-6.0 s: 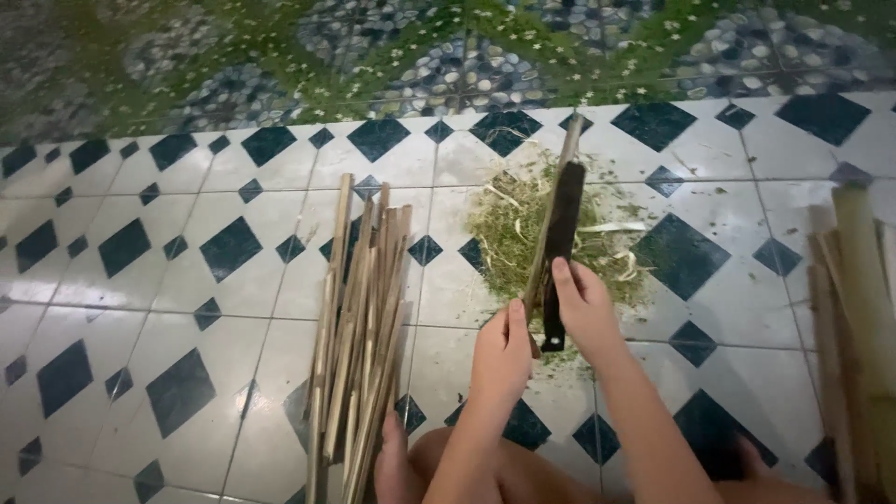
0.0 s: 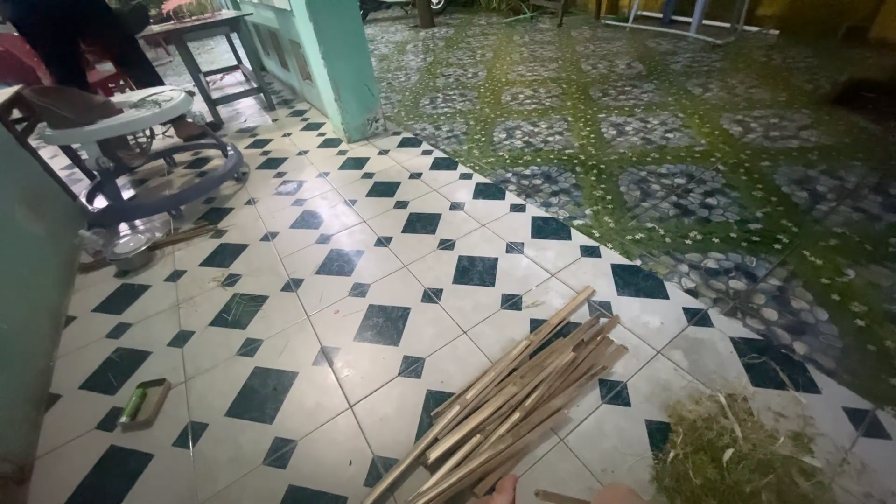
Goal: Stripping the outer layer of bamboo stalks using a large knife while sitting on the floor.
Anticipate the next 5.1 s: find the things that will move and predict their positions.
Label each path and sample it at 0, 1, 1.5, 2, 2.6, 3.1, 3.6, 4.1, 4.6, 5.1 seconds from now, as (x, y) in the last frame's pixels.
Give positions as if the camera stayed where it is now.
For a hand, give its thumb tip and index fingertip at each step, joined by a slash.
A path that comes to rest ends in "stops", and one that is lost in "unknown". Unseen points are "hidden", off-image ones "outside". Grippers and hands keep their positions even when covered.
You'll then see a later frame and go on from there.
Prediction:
split bamboo strip: hidden outside outside outside outside (670, 495) outside outside outside outside

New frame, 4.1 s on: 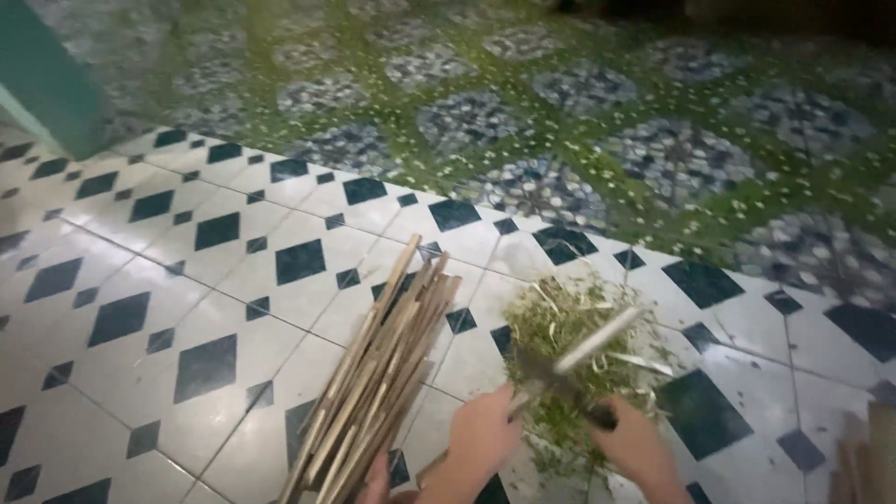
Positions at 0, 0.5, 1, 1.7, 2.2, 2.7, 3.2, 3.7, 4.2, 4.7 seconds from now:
large black-handled knife: (568, 392) (606, 364) (649, 385) (583, 408) (646, 391) (729, 395) (749, 413) (727, 409) (657, 386) (565, 409)
split bamboo strip: (529, 395) (515, 406) (523, 404) (464, 357) (486, 393) (522, 402) (629, 425) (622, 460) (565, 450) (545, 425)
left hand: (515, 421)/(506, 411) (509, 436)/(506, 430) (529, 420)/(509, 440) (485, 376)/(481, 352) (420, 354)/(438, 357) (386, 369)/(406, 386) (563, 473)/(579, 427) (546, 460)/(537, 474) (567, 478)/(559, 477) (542, 449)/(529, 443)
right hand: (591, 427)/(604, 420) (600, 415)/(608, 420) (627, 404)/(624, 414) (558, 430)/(549, 451) (621, 421)/(626, 447) (682, 389)/(666, 413) (718, 387)/(690, 395) (689, 393)/(665, 398) (611, 411)/(596, 416) (580, 441)/(589, 422)

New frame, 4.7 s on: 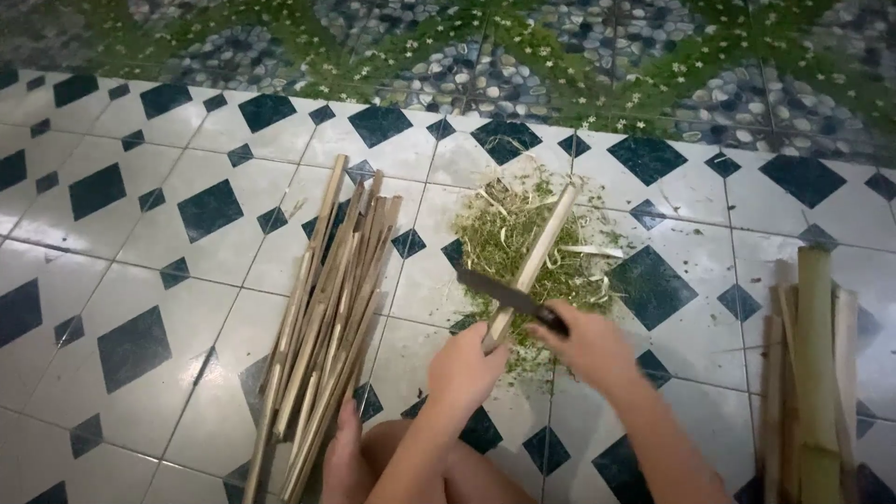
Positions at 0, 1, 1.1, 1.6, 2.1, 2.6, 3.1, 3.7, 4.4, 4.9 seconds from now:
large black-handled knife: (521, 302) (523, 327) (520, 331) (544, 328) (542, 331) (530, 330) (540, 323) (541, 331) (534, 319) (533, 329)
split bamboo strip: (501, 322) (482, 343) (481, 348) (483, 353) stops
left hand: (499, 346)/(488, 342) (484, 356)/(468, 359) (483, 356)/(467, 362) (488, 357)/(468, 374) (482, 361)/(468, 367) (470, 383)/(461, 358) (466, 387)/(457, 363) (471, 387)/(460, 371) (474, 383)/(460, 376) (474, 386)/(459, 366)
right hand: (538, 330)/(546, 309) (549, 350)/(555, 335) (543, 355)/(551, 341) (569, 357)/(577, 348) (564, 360)/(570, 348) (556, 358)/(558, 341) (561, 354)/(564, 339) (558, 362)/(560, 355) (555, 352)/(560, 349) (552, 357)/(552, 359)

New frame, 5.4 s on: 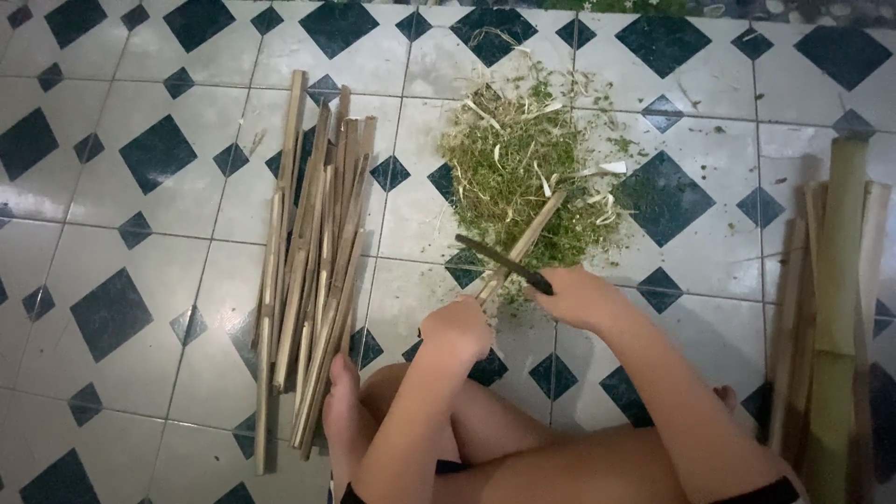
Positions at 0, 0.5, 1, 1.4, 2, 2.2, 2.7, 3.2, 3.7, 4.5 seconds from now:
large black-handled knife: (514, 269) (519, 268) (529, 260) (518, 276) (528, 254) (514, 267) (505, 278) (523, 257) (530, 257) (542, 249)
left hand: (473, 327)/(458, 303) (476, 333)/(465, 322) (483, 331)/(465, 318) (483, 328)/(472, 325) (484, 326)/(480, 341) stops
right hand: (542, 289)/(545, 287) (550, 289)/(557, 287) (553, 286)/(562, 283) (536, 287)/(539, 288) (544, 260)/(560, 267) (533, 273)/(548, 279) (530, 279)/(541, 293) (544, 264)/(556, 276) (541, 263)/(562, 275) (552, 253)/(576, 272)

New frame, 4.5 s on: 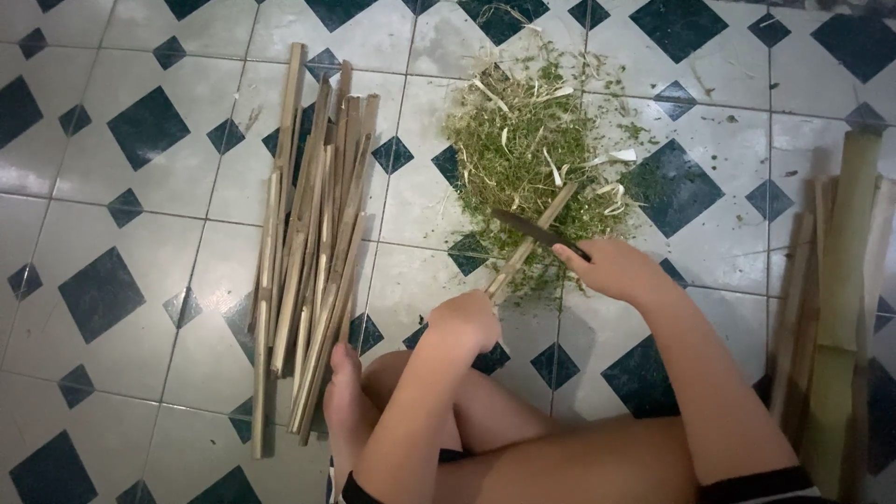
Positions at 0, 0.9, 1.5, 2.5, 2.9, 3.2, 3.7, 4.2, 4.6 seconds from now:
large black-handled knife: (546, 238) (558, 237) (530, 260) (539, 252) (529, 260) (550, 244) (540, 249) (533, 257) (537, 257)
right hand: (557, 242)/(578, 263) (559, 268)/(583, 261) (551, 279)/(559, 280) (557, 271)/(563, 271) (549, 281)/(549, 285) (568, 272)/(565, 275) (555, 276)/(562, 270) (543, 272)/(561, 267) (553, 281)/(564, 272)

